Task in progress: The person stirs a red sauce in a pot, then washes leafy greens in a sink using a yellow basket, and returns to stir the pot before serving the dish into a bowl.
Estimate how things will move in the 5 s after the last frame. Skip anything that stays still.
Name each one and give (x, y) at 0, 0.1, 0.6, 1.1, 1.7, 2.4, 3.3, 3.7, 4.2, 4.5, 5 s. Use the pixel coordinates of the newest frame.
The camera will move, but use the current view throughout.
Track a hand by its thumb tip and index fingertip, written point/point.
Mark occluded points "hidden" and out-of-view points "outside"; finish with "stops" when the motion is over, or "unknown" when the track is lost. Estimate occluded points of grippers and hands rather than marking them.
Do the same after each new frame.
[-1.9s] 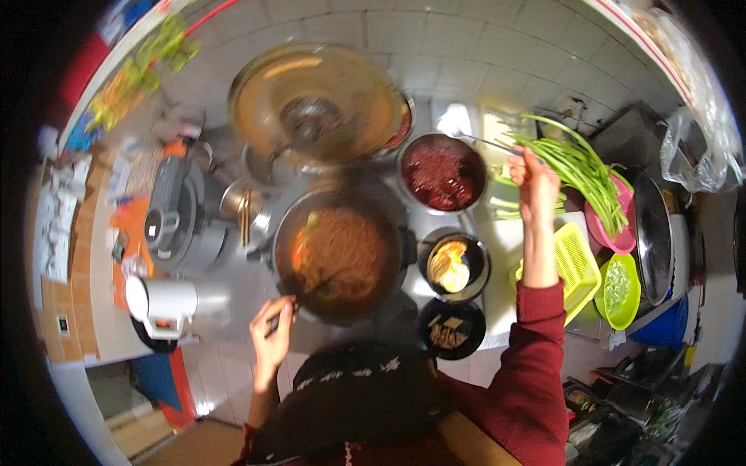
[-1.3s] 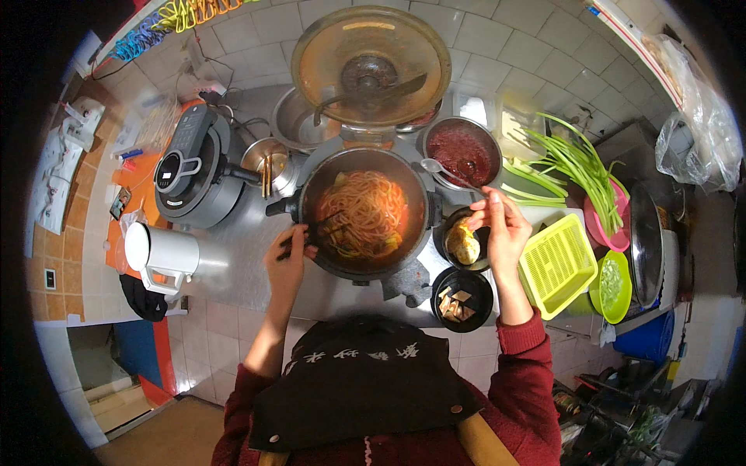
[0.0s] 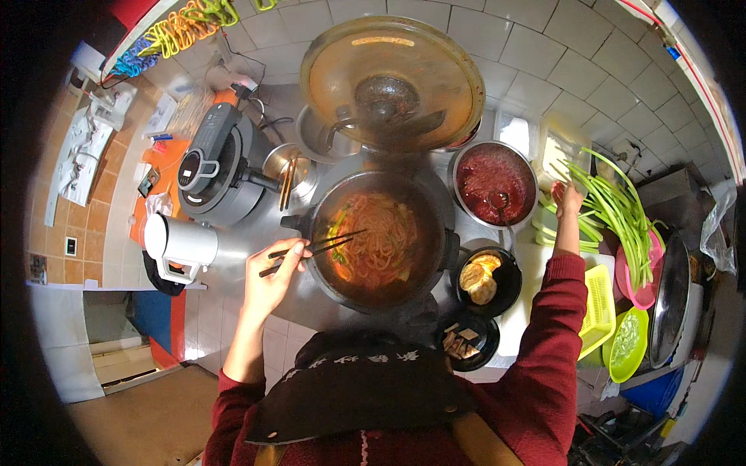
black chopsticks: (315, 248) (313, 248) (284, 186) (287, 184) (287, 184) (287, 184) (287, 184) (287, 184) (287, 184) (287, 184) hidden
hinged glass cooker lid: (392, 84) (392, 84) (392, 84) (398, 88) (368, 238) (378, 235) stops
left hand: (301, 247)/(306, 244) (299, 248)/(304, 245) (275, 189)/(275, 183) (286, 218)/(282, 202) (372, 326)/(377, 316) (371, 316)/(378, 309) (365, 342)/(360, 340) (360, 341)/(351, 339) (356, 369)/(367, 367) (359, 384)/(368, 382) (444, 403)/(444, 397)
right hand: (569, 180)/(562, 181) (569, 181)/(564, 184) (561, 166)/(558, 165) (519, 67)/(491, 75) (445, 270)/(442, 248) unknown

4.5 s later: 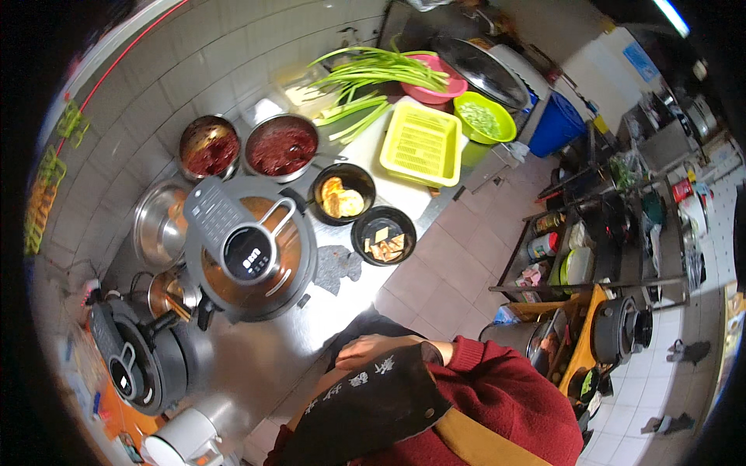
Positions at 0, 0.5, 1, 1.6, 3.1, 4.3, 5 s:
yellow rectangular basket: (422, 142) (422, 142) (420, 144) (542, 98) (606, 134) (615, 151) (617, 154)
left hand: (377, 349)/(380, 341) (429, 278)/(426, 279) (389, 168)/(390, 174) (522, 110)/(517, 112) (596, 118)/(593, 120) (608, 133)/(605, 135) (610, 136)/(607, 137)
right hand: (343, 367)/(341, 367) (431, 280)/(418, 287) (536, 249)/(528, 250) (639, 162)/(635, 157) (612, 147)/(615, 150) (622, 181)/(625, 181) (621, 184)/(626, 185)

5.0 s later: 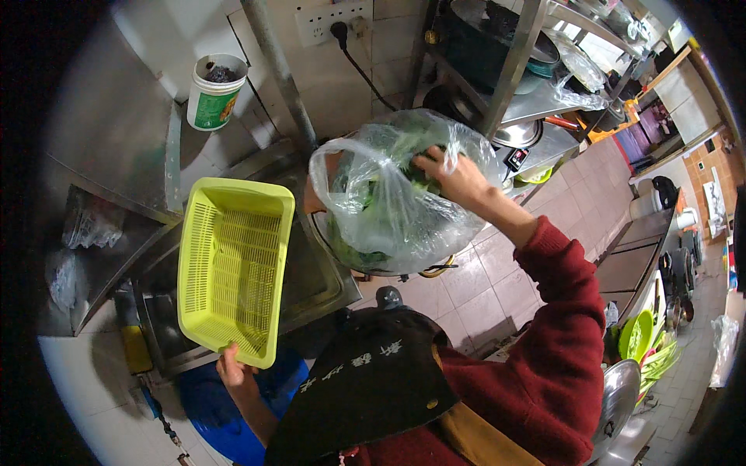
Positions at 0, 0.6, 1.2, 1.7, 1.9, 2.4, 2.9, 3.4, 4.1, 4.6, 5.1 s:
yellow rectangular basket: (235, 269) (234, 275) (241, 265) (254, 258) (268, 280) (257, 257) (253, 262) (252, 264) (254, 265) (254, 271) (251, 272)
clear plastic bag of greens: (406, 192) (401, 193) (401, 193) (401, 193) (401, 193) (401, 193) (401, 193) (400, 198) (388, 192) (387, 181) (387, 181)
handful of leafy greens: (422, 165) (431, 137) (442, 99) (219, 116) (211, 235) (234, 278) (254, 264) (254, 264) (256, 265) (256, 270) (252, 272)
handful of bok choy: hidden hidden hidden hidden hidden hidden hidden hidden hidden (394, 170) (432, 129)
left hand: (229, 344)/(240, 344) (235, 348)/(243, 346) (233, 342)/(241, 341) (238, 331)/(243, 326) (241, 333)/(247, 328) (251, 334)/(259, 332) (240, 340)/(250, 340) (235, 337)/(242, 336) (240, 336)/(247, 335) (243, 342)/(252, 342) (246, 344)/(254, 347)
right hand: (436, 176)/(414, 159) (441, 152)/(434, 128) (458, 103)/(448, 84) (244, 99)/(223, 81) (237, 240)/(217, 223) (229, 242)/(210, 240) (407, 153)/(406, 156) (434, 221)/(420, 201) (401, 226)/(369, 213) (411, 188)/(398, 179) (436, 155)/(419, 128)

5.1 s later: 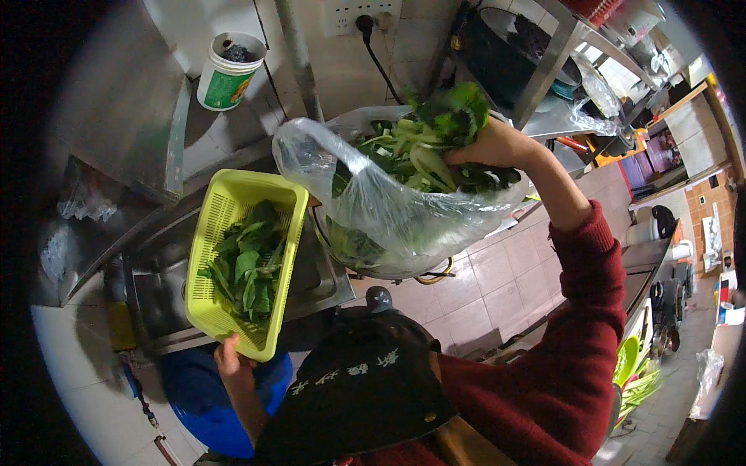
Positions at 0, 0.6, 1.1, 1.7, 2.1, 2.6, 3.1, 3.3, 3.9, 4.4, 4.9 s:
yellow rectangular basket: (246, 262) (252, 257) (264, 255) (252, 290) (232, 317) (218, 319) (216, 320) (213, 320) (206, 321) stops
handful of bok choy: (449, 137) (477, 113) (384, 13) (216, 307) (218, 326) (211, 323) (215, 319) (211, 321) hidden hidden hidden
single bok choy head: hidden hidden hidden hidden hidden hidden hidden hidden (192, 322) (230, 313) (259, 291)
left hand: (234, 336)/(242, 339) (228, 332)/(241, 334) (237, 335)/(244, 333) (230, 359)/(240, 360) (214, 368)/(221, 369) (199, 360)/(194, 359) (205, 348)/(198, 338) (183, 351)/(178, 342) (179, 327)/(173, 314) (178, 286)/(193, 286) (244, 272)/(245, 275)
right hand: (451, 164)/(435, 134) (475, 136)/(466, 105) (418, 35)/(401, 6) (221, 316)/(211, 298) (232, 319)/(216, 299) (239, 292)/(230, 279) (248, 298)/(241, 282) (245, 300)/(236, 284) (187, 328)/(185, 314) (219, 283)/(205, 298) (255, 259)/(247, 270)

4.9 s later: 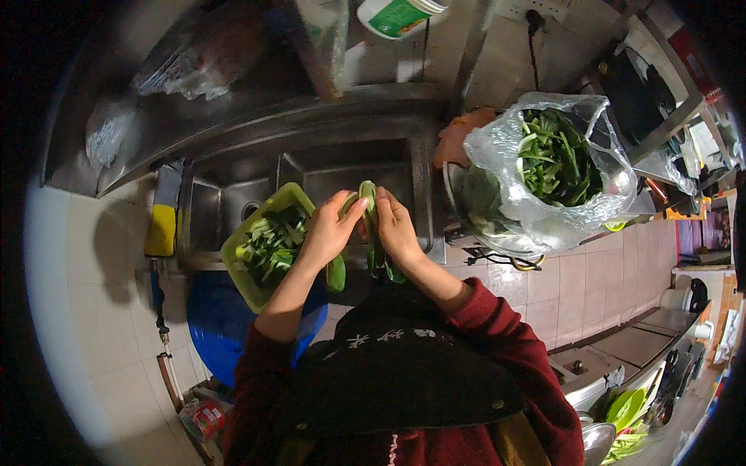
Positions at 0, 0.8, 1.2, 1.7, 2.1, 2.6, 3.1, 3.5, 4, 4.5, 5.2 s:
single bok choy head: (371, 227) (430, 277) (420, 254) (394, 240) (382, 241) (374, 225) (355, 225) (327, 227) (333, 230) (332, 267) (282, 239)
left hand: (365, 202)/(359, 206) (388, 239)/(384, 238) (375, 191)/(379, 200) (402, 224)/(391, 216) (388, 222)/(381, 222) (366, 212)/(368, 227) (369, 204)/(364, 214) (339, 201)/(352, 209) (350, 216)/(347, 220) (351, 261)/(355, 272) (283, 245)/(277, 227)
right hand: (378, 193)/(361, 202) (397, 251)/(397, 243) (412, 199)/(401, 214) (399, 190)/(376, 198) (386, 202)/(383, 213) (385, 197)/(384, 215) (371, 187)/(369, 200) (379, 169)/(369, 186) (350, 193)/(352, 198) (355, 245)/(362, 266) (362, 202)/(365, 221)

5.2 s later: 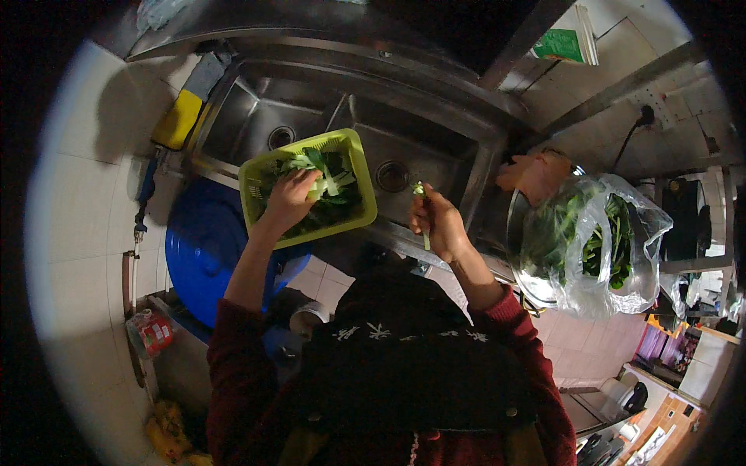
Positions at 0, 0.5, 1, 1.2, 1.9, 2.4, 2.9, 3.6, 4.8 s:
clear plastic bag of greens: (597, 242) (597, 242) (597, 242) (597, 242) (587, 258) (590, 262) (593, 270) (605, 264) (607, 254)
bunch of leafy greens: hidden hidden hidden hidden hidden hidden (577, 205) (618, 199) (620, 210)
left hand: (319, 191)/(322, 169) (322, 173)/(319, 169) (309, 172)/(314, 163) (319, 162)/(324, 149) (539, 230)/(559, 213) (559, 222)/(573, 219) (545, 249)/(570, 231) (602, 221)/(621, 214) (611, 219)/(632, 213)
right hand: (427, 187)/(422, 208) (416, 155)/(409, 162) (348, 153)/(342, 149) (316, 164)/(321, 147) (563, 344)/(569, 319) (566, 346)/(579, 323) (570, 342)/(584, 321) (589, 340)/(609, 314) (634, 299)/(679, 288)

